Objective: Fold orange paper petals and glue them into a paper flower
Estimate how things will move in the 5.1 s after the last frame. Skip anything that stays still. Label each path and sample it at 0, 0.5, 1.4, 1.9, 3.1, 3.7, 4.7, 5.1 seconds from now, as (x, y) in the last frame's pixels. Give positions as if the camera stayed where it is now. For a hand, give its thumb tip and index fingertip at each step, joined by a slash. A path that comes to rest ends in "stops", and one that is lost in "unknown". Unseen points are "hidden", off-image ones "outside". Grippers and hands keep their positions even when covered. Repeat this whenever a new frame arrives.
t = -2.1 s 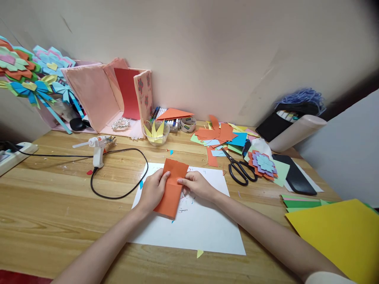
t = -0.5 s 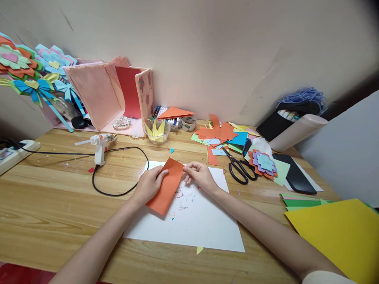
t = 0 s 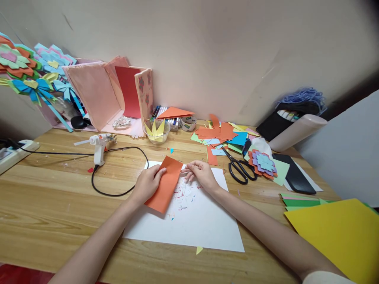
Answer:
orange folding paper: (165, 185) (166, 185) (181, 154) (169, 168) (173, 163) (178, 164) (167, 159) (179, 160)
left hand: (165, 168)/(162, 178) (166, 169)/(161, 179) (150, 157)/(168, 166) (173, 172)/(170, 183) (172, 173)/(173, 177) (176, 173)/(178, 185) (166, 167)/(166, 179) (172, 171)/(170, 173)
right hand: (187, 163)/(187, 169) (186, 165)/(185, 164) (194, 159)/(194, 163) (184, 167)/(186, 172) (189, 163)/(192, 167) (180, 175)/(179, 180) (195, 158)/(191, 159) (184, 169)/(185, 173)

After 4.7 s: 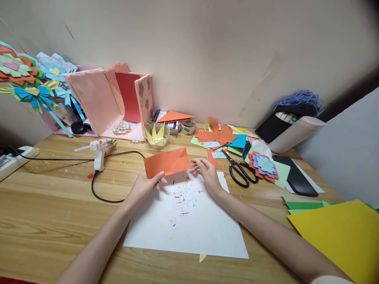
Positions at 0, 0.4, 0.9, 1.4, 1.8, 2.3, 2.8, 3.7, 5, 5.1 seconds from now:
orange folding paper: (168, 163) (179, 164) (177, 169) (177, 168) (178, 165) (168, 168) (173, 168) (184, 180) (173, 174) (172, 174)
left hand: (167, 172)/(167, 184) (173, 176)/(171, 178) (173, 179)/(173, 181) (158, 169)/(157, 171) (152, 160)/(155, 164) (164, 169)/(161, 176) (166, 169)/(167, 173) (184, 185)/(189, 187) (169, 192)/(170, 186) (170, 198)/(170, 186)
right hand: (196, 162)/(192, 162) (185, 173)/(186, 177) (181, 177)/(181, 181) (182, 176)/(183, 181) (183, 174)/(183, 178) (184, 173)/(182, 177) (180, 183)/(181, 184) (177, 198)/(181, 209) (190, 183)/(185, 183) (189, 184)/(186, 184)

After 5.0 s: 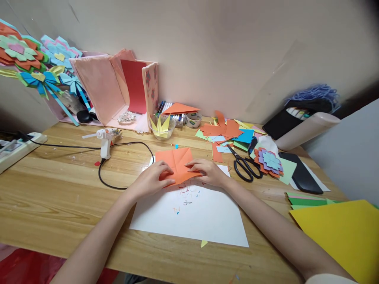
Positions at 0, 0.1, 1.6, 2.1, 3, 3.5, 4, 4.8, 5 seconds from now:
orange folding paper: (177, 165) (176, 165) (176, 163) (176, 163) (177, 162) (176, 163) (177, 163) (184, 159) (180, 166)
left hand: (173, 182)/(174, 176) (175, 187)/(174, 177) (168, 173)/(160, 175) (168, 176)/(175, 177) (176, 175)/(174, 177) (163, 177)/(165, 174) (161, 177)/(165, 175) (171, 164)/(173, 164) (168, 158)/(168, 156)
right hand: (194, 175)/(189, 175) (193, 175)/(190, 175) (189, 167)/(196, 171) (189, 167)/(195, 171) (186, 181)/(182, 185) (195, 179)/(191, 183) (203, 170)/(202, 175) (202, 162)/(203, 155) (207, 155)/(198, 154)

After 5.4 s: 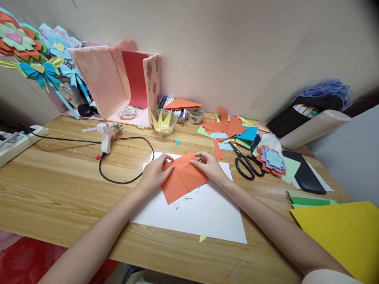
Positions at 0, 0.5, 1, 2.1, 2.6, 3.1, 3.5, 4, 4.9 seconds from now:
orange folding paper: (183, 177) (181, 181) (179, 183) (179, 184) (181, 182) (177, 180) (177, 182) (180, 183) (182, 182)
left hand: (172, 166)/(173, 162) (172, 167)/(174, 165) (173, 166)/(178, 163) (178, 170)/(177, 169) (178, 169)/(179, 165) (173, 168)/(164, 163) (170, 167)/(173, 165) (171, 170)/(176, 167) (177, 177)/(177, 169)
right hand: (192, 161)/(192, 158) (193, 168)/(186, 168) (189, 174)/(178, 171) (188, 180)/(187, 176) (194, 169)/(192, 172) (188, 176)/(180, 171) (188, 176)/(178, 170) (187, 175)/(179, 171) (188, 174)/(176, 168)

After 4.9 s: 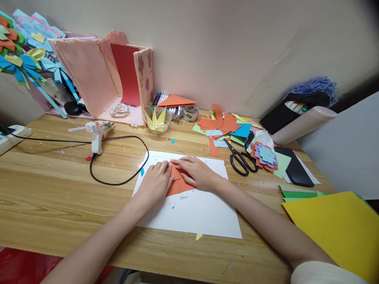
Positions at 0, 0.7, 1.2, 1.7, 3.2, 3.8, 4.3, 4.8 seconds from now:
orange folding paper: (178, 181) (173, 181) (172, 181) (172, 181) (177, 169) (176, 164) stops
left hand: (173, 176)/(172, 168) (164, 170)/(165, 174) (157, 175)/(159, 182) (154, 185)/(151, 196) (166, 175)/(171, 174) (170, 167)/(169, 173) (170, 167)/(166, 172) (170, 167)/(165, 171)
right hand: (184, 173)/(172, 167) (184, 174)/(171, 168) (183, 174)/(172, 169) (183, 173)/(172, 168) (186, 178)/(180, 175) (185, 167)/(186, 170) (183, 162)/(187, 166) (185, 160)/(187, 164)

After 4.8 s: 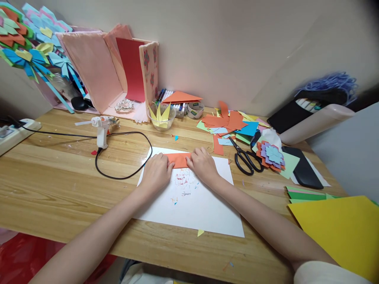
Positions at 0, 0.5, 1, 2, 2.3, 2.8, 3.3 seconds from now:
orange folding paper: (179, 160) (178, 160) (179, 158) (183, 168) (180, 176) stops
left hand: (173, 163)/(168, 168) (171, 164)/(162, 168) (178, 176)/(184, 160) (178, 165)/(181, 166) (180, 164)/(178, 170) (182, 168)/(182, 170) (181, 167)/(182, 170)
right hand: (188, 157)/(190, 161) (189, 157)/(192, 158) (186, 163)/(187, 168) (190, 166)/(188, 168) (187, 167)/(184, 162) (186, 168)/(185, 169) (187, 166)/(184, 169)

